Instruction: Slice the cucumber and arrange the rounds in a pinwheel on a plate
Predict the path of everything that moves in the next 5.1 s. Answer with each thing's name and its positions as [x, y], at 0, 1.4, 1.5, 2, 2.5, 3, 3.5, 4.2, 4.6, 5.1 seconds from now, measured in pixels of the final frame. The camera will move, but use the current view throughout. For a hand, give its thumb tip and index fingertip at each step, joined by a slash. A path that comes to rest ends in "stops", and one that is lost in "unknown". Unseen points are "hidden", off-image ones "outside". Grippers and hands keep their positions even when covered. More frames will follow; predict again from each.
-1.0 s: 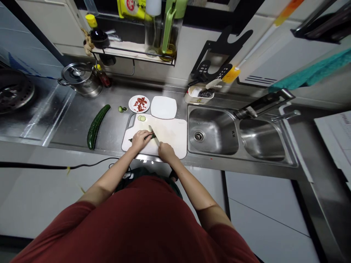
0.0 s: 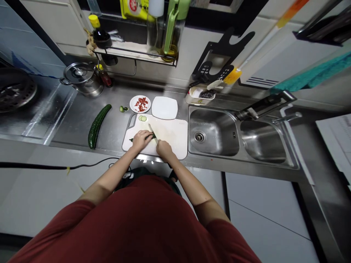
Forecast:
kitchen knife with black handle: [154, 135] [155, 136] [154, 135] [154, 136] [157, 143] [154, 135] [155, 137] [156, 140] [154, 136] [157, 143]
right hand: [160, 145]/[158, 145] [160, 146]/[158, 146] [160, 145]/[158, 144] [160, 146]/[158, 146] [163, 154]/[162, 154] [159, 145]/[158, 144] [160, 147]/[159, 147] [161, 151]/[160, 151] [158, 145]/[158, 145] [162, 153]/[161, 153]

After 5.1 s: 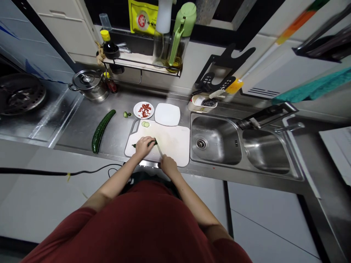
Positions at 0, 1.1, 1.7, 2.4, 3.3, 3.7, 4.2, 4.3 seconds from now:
kitchen knife with black handle: [160, 149] [157, 143] [158, 146] [158, 146] [163, 152] [169, 144] stops
thin cucumber round: hidden hidden hidden hidden [158, 142] [161, 139] [166, 136] [165, 136]
left hand: [154, 142]/[155, 140] [154, 142]/[155, 140] [154, 142]/[155, 140] [154, 142]/[155, 140] [154, 143]/[155, 140] [154, 141]/[155, 139] [157, 138]/[152, 128] [161, 141]/[153, 126]
right hand: [164, 159]/[163, 159] [162, 153]/[161, 153] [163, 156]/[162, 156] [163, 157]/[162, 156] [168, 162]/[168, 162] [176, 155]/[176, 152] [177, 154]/[180, 144] [177, 153]/[180, 143]

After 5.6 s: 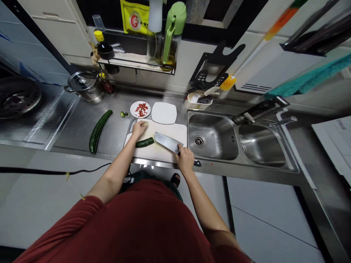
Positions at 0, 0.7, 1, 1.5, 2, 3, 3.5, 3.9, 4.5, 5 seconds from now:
kitchen knife with black handle: [169, 143] [171, 143] [171, 142] [170, 142] [171, 135] [156, 139] [155, 139] [157, 144] stops
left hand: [147, 126]/[147, 124] [146, 125]/[144, 122] [145, 125]/[144, 123] [141, 121]/[141, 120] [145, 136]/[145, 134] [151, 141]/[152, 139] stops
right hand: [178, 153]/[179, 145] [179, 153]/[180, 145] [180, 153]/[180, 146] [177, 152]/[178, 146] [173, 147]/[172, 146] [161, 148]/[161, 149] [160, 150]/[160, 149] [163, 155]/[162, 154] stops

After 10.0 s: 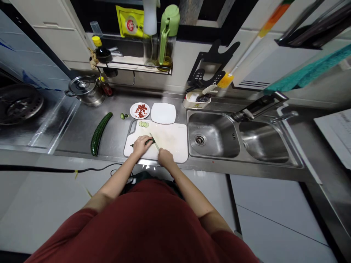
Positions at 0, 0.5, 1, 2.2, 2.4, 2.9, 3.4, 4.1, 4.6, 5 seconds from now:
kitchen knife with black handle: [156, 144] [155, 142] [155, 141] [163, 152] [167, 148] [167, 143] [167, 147] [168, 147] [170, 147] [171, 147]
thin cucumber round: hidden hidden hidden [157, 142] [161, 137] [163, 137] [161, 139] [160, 139] [148, 126] [148, 124]
left hand: [152, 141]/[152, 139] [152, 141]/[152, 139] [152, 141]/[153, 139] [152, 141]/[152, 139] [152, 141]/[152, 139] [151, 137]/[151, 134] [159, 140]/[158, 134] [158, 139]/[159, 138] [147, 127]/[146, 125] [145, 125]/[146, 123]
right hand: [161, 153]/[160, 153] [161, 152]/[160, 152] [161, 152]/[159, 151] [169, 162]/[169, 162] [173, 158]/[173, 158] [174, 154]/[175, 147] [173, 155]/[175, 145] [175, 157]/[177, 148] [177, 158]/[180, 151] [177, 157]/[180, 151]

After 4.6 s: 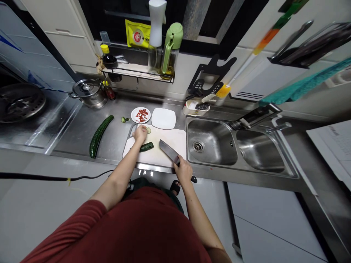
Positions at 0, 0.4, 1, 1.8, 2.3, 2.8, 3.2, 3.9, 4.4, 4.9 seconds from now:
kitchen knife with black handle: [169, 152] [170, 152] [170, 152] [174, 144] [163, 142] [156, 145] [156, 145] [155, 146] [155, 146] [153, 142]
left hand: [147, 131]/[146, 129] [145, 129]/[146, 127] [146, 129]/[147, 129] [143, 137]/[143, 135] [146, 144]/[146, 143] [151, 145]/[151, 144] stops
right hand: [175, 163]/[179, 156] [176, 163]/[179, 156] [176, 163]/[179, 156] [177, 157]/[179, 152] [166, 153]/[166, 154] [160, 154]/[161, 154] [160, 154]/[160, 154] [160, 155]/[160, 155] [160, 155]/[159, 155] [158, 151]/[157, 151]

